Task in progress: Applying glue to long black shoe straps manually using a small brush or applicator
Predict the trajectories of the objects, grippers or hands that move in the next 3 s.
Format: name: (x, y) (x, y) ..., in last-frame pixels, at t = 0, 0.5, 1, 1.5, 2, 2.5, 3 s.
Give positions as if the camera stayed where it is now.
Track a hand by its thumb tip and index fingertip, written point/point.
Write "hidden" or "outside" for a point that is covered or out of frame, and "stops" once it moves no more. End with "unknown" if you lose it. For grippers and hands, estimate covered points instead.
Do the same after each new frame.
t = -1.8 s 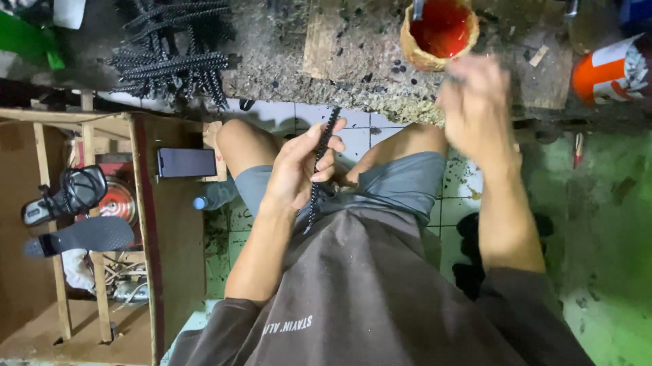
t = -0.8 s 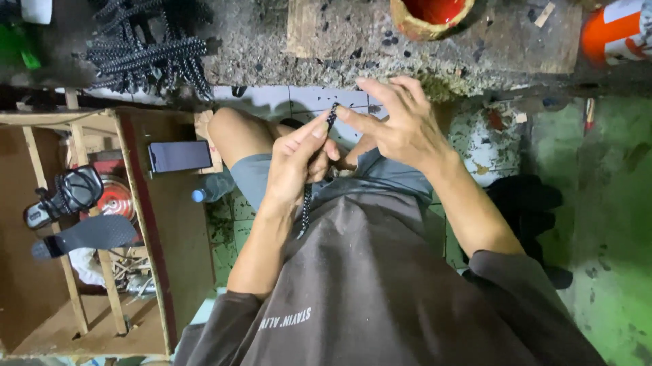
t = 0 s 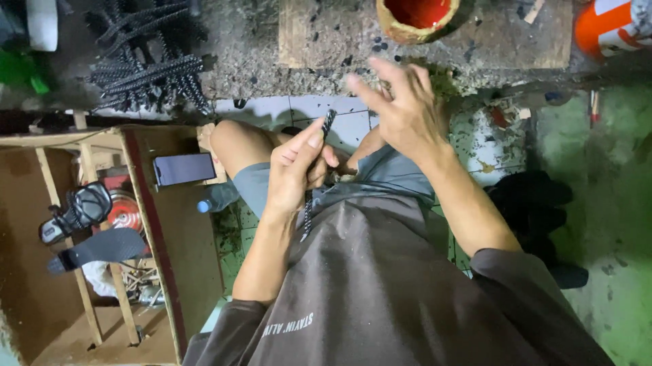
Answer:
black dotted shoe strap: (309, 189) (290, 161) (264, 161) (269, 164) (272, 166) (270, 160) (262, 158)
left hand: (316, 138)/(324, 116) (332, 148)/(340, 134) (298, 137)/(294, 112) (307, 126)/(294, 99) (306, 127)/(279, 93) (301, 122)/(273, 94) (297, 125)/(265, 96)
right hand: (374, 85)/(353, 77) (341, 166)/(331, 97) outside (346, 128)/(324, 116) (359, 127)/(332, 123) (365, 118)/(346, 102) (375, 107)/(362, 86)

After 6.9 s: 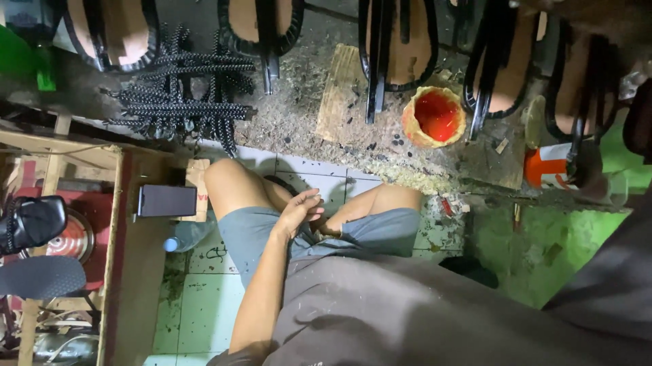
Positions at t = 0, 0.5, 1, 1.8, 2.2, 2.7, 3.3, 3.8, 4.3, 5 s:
black dotted shoe strap: hidden hidden hidden hidden hidden (287, 208) (347, 222) (342, 216) (343, 221) (339, 212)
left hand: (320, 196)/(316, 192) (319, 196)/(316, 190) (315, 204)/(316, 194) (214, 111)/(211, 93) (202, 105)/(201, 103) (303, 206)/(298, 184) (361, 226)/(360, 208) (349, 221)/(344, 204) (353, 221)/(354, 206) (342, 221)/(338, 204)

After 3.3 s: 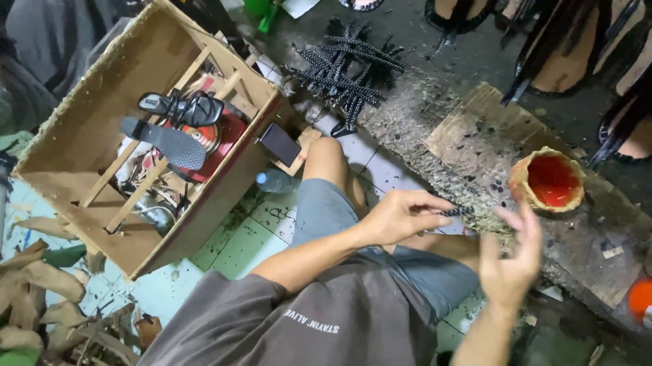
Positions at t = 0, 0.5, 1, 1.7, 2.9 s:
black dotted shoe strap: (433, 212) (429, 208) (428, 213) (427, 207) (389, 222)
left hand: (445, 221)/(451, 208) (433, 217)/(436, 200) (436, 219)/(444, 206) (425, 215)/(429, 201) (397, 220)/(408, 217)
right hand: (490, 229)/(522, 202) (465, 200)/(490, 175) (470, 205)/(497, 184) (473, 222)/(458, 209) (414, 247)/(424, 201)

